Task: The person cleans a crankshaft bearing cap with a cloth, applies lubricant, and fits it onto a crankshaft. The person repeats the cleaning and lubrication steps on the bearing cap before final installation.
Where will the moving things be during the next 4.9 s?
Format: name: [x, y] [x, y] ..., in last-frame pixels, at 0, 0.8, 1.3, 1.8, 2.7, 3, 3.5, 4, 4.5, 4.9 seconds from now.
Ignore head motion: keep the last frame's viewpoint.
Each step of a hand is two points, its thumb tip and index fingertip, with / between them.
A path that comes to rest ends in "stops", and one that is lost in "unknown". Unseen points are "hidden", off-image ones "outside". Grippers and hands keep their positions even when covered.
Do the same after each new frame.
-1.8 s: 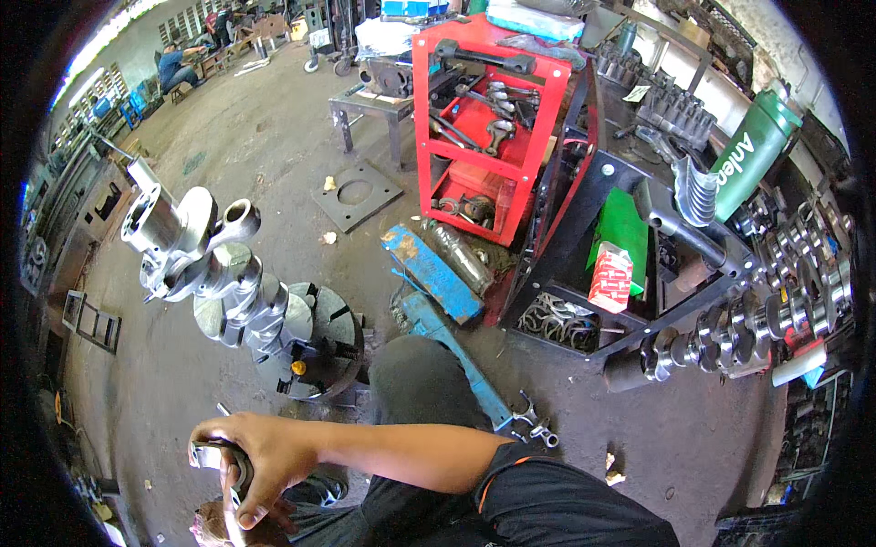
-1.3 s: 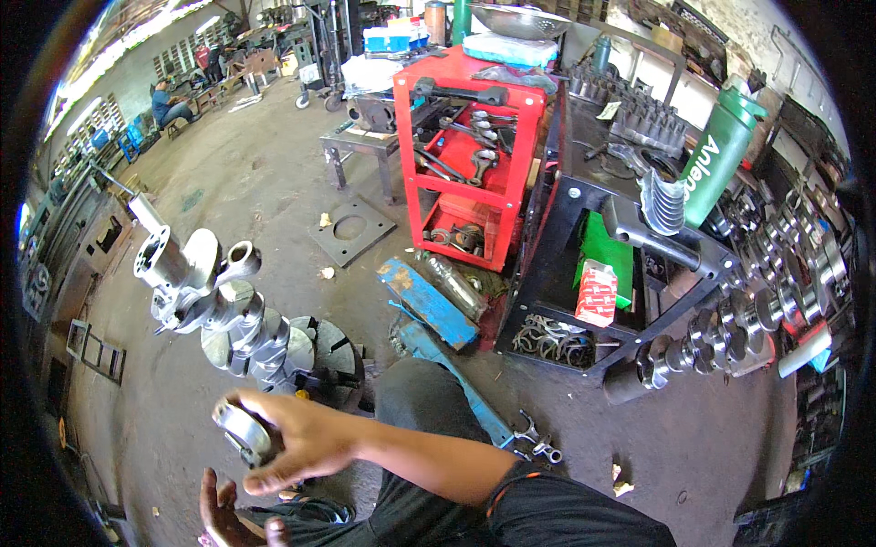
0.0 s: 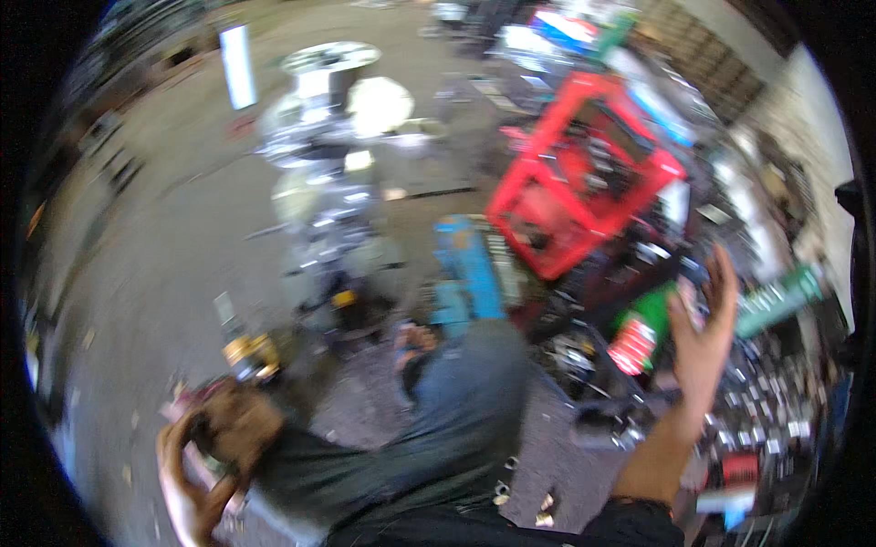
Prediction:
plastic-wrapped stack of bearing shells: hidden [738, 304] [695, 293] [410, 433] [368, 469] [373, 481] [388, 497] [379, 484] [388, 491] [388, 483]
left hand: [236, 475]/[192, 420] [190, 458]/[159, 410] [158, 454]/[125, 410] [324, 487]/[295, 444] [345, 460]/[331, 432] [355, 462]/[348, 444] [362, 467]/[366, 463] [353, 489]/[318, 457] [354, 475]/[355, 466] [358, 469]/[356, 462]
right hand: [673, 305]/[719, 258] [722, 306]/[766, 301] [648, 319]/[748, 300] [413, 482]/[462, 362] [382, 497]/[357, 426] [388, 510]/[361, 442] [386, 498]/[386, 462] [374, 481]/[380, 436] [384, 488]/[376, 440] [377, 474]/[371, 424]

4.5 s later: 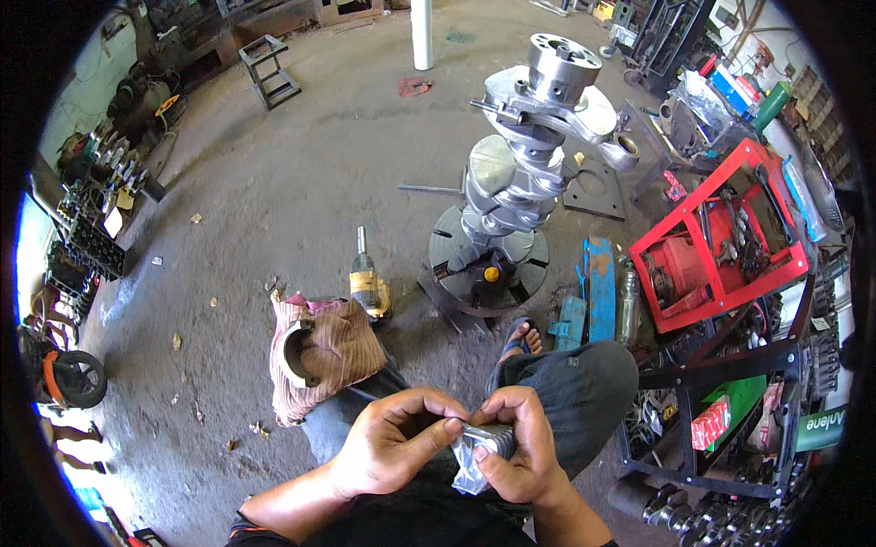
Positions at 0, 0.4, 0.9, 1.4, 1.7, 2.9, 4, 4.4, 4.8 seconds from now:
steel bearing cap: [290, 353] [290, 353] [290, 353] [290, 353] [290, 353] [290, 353] [425, 283] [470, 282] [459, 281]
plastic-wrapped stack of bearing shells: [480, 454] [479, 447] [471, 443] [542, 331] [643, 131] [611, 110] stops
single curved bearing shell: hidden hidden hidden [375, 349] [344, 365] [400, 393] [310, 343] [313, 361] [292, 352]
left hand: [456, 428]/[460, 420] [457, 426]/[463, 417] [456, 432]/[458, 413] [350, 355]/[324, 344] [335, 372]/[314, 353] [375, 402]/[376, 385] [318, 380]/[312, 363] [319, 382]/[311, 375] [292, 388]/[287, 379]
right hand: [473, 451]/[489, 405] [471, 437]/[487, 389] [470, 437]/[479, 389] [562, 348]/[579, 312] [661, 122]/[676, 120] [567, 161]/[585, 120] [431, 324]/[475, 212] [485, 295]/[500, 229] [472, 301]/[494, 232]

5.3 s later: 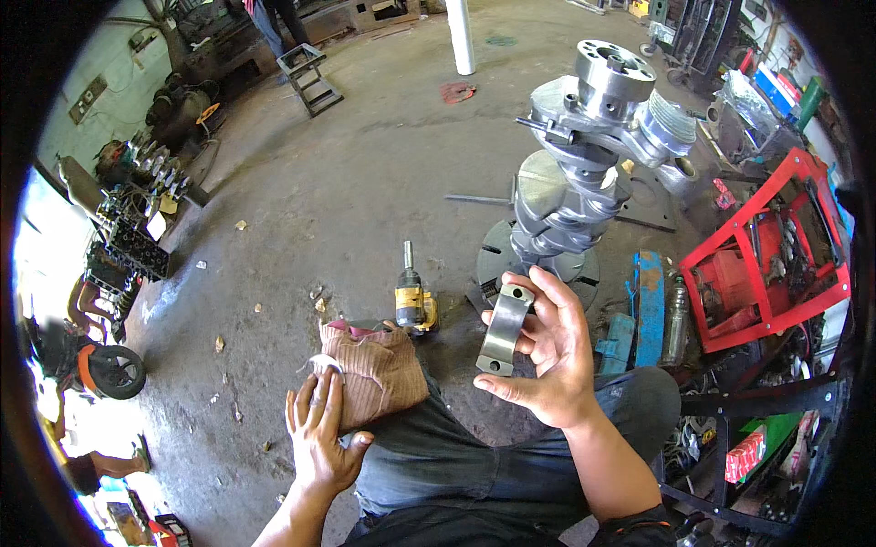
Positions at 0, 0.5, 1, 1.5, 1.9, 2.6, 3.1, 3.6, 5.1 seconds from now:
steel bearing cap: [504, 330] [500, 340] [487, 404] [480, 430] [493, 428] [501, 394] [503, 382] [503, 382] [492, 395]
single curved bearing shell: [326, 362] [334, 365] [368, 544] [455, 506] [455, 527] [479, 409] [498, 385] [499, 385] [489, 400]
left hand: [378, 433]/[331, 379] [338, 396]/[337, 387] [284, 493]/[315, 489] [369, 469]/[395, 473] [355, 475]/[381, 487] [431, 461]/[430, 443] [483, 426]/[487, 414] [482, 427]/[489, 414] [470, 443]/[455, 379]
right hand: [479, 391]/[536, 268] [475, 401]/[537, 273] [500, 475]/[487, 302] [503, 499]/[458, 335] [504, 498]/[487, 315] [481, 462]/[523, 299] [476, 449]/[534, 298] [475, 451]/[533, 299] [471, 459]/[522, 321]

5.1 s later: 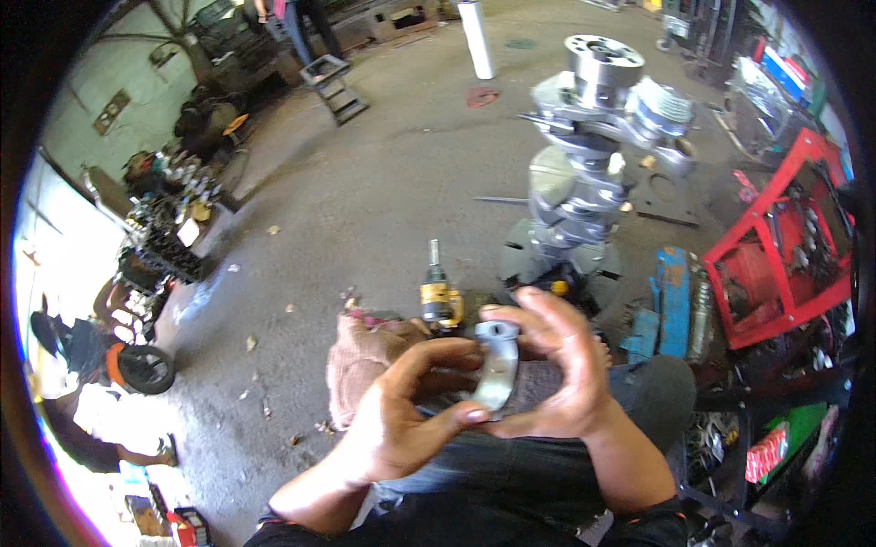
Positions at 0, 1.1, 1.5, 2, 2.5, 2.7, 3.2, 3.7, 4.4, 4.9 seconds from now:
steel bearing cap: [498, 369] [433, 358] [476, 344] [494, 330] [495, 335] [500, 340] [503, 331] stops
single curved bearing shell: [495, 375] [429, 371] [473, 349] [491, 336] [492, 340] [497, 345] [500, 336] [502, 328] stops
left hand: [477, 417]/[466, 356] [402, 382]/[430, 359] [458, 384]/[466, 359] [474, 359]/[491, 337] [477, 362]/[493, 344] [470, 367]/[496, 351] [476, 361]/[498, 337] [473, 350]/[494, 328] [453, 354]/[507, 337] [481, 353]/[506, 351]
right hand: [479, 435]/[522, 294] [434, 404]/[443, 313] [469, 387]/[475, 304] [490, 380]/[498, 300] [491, 383]/[498, 302] [501, 382]/[505, 294] [497, 369]/[509, 285] [497, 362]/[512, 288] [505, 370]/[505, 291] [502, 368]/[507, 290]

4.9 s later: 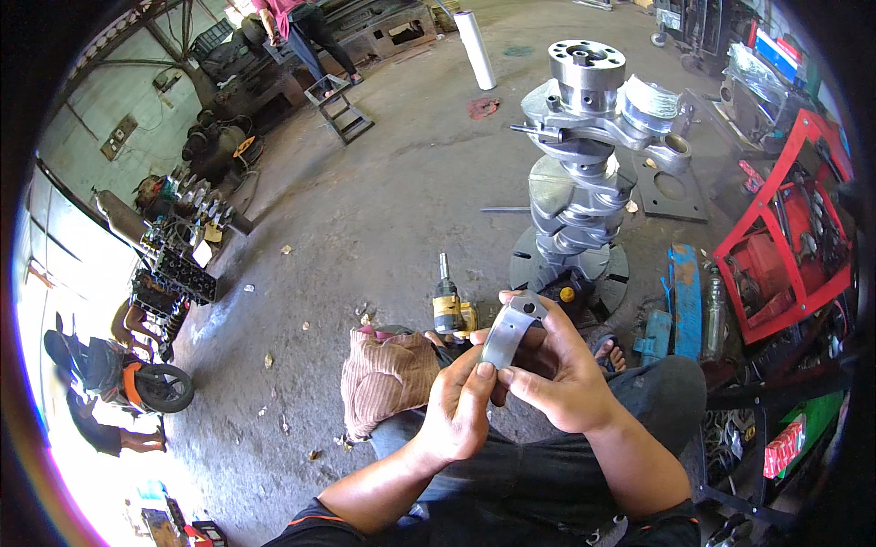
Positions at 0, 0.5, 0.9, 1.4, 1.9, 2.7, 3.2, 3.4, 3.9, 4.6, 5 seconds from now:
steel bearing cap: [508, 334] [507, 330] [512, 336] [487, 360] [509, 327] [508, 344] [512, 333] [513, 336] [511, 335] [516, 338] [514, 341]
left hand: [484, 362]/[510, 359] [481, 346]/[508, 343] [486, 364]/[515, 368] [482, 367]/[486, 336] [478, 352]/[479, 319] [492, 367]/[498, 366] [491, 363]/[507, 365] [490, 363]/[514, 369] [485, 355]/[509, 344] [486, 387]/[512, 373] [489, 377]/[511, 375]
right hand: [504, 376]/[508, 300] [497, 365]/[509, 298] [526, 334]/[516, 284] [493, 369]/[500, 349] [493, 373]/[516, 294] [502, 383]/[508, 310] [504, 374]/[510, 293] [508, 374]/[512, 292] [504, 371]/[508, 301] [513, 375]/[508, 298] [513, 379]/[510, 299]

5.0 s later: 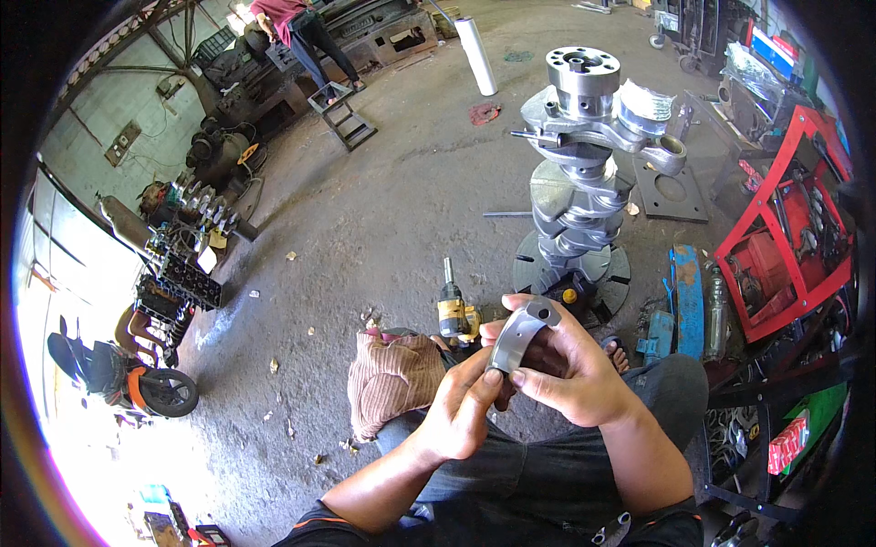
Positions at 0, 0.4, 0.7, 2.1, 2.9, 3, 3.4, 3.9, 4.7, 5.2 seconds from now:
steel bearing cap: [517, 339] [519, 337] [518, 337] [531, 352] [495, 389] [500, 411] [501, 379] [522, 366] [557, 344] [546, 376]
single curved bearing shell: [515, 342] [516, 340] [515, 339] [529, 352] [495, 387] [500, 414] [501, 379] [522, 366] [557, 344] [547, 376]
pink ribbed cloth: [393, 380] [393, 380] [393, 380] [393, 380] [393, 380] [393, 380] [406, 371] [450, 382] [393, 367] [393, 367]
left hand: [493, 374]/[514, 372] [492, 355]/[517, 344] [489, 353]/[516, 344] [489, 397]/[522, 401] [441, 371]/[466, 401] [448, 369]/[465, 405] [411, 358]/[390, 343] [431, 390]/[429, 331] [454, 416]/[438, 341] [520, 466]/[558, 401]
right hand: [516, 375]/[513, 298] [510, 373]/[514, 303] [507, 373]/[512, 304] [523, 401]/[510, 317] [553, 414]/[493, 349] [533, 458]/[470, 357] [492, 449]/[481, 332] [466, 458]/[461, 356] [543, 399]/[546, 297] [555, 437]/[522, 335]

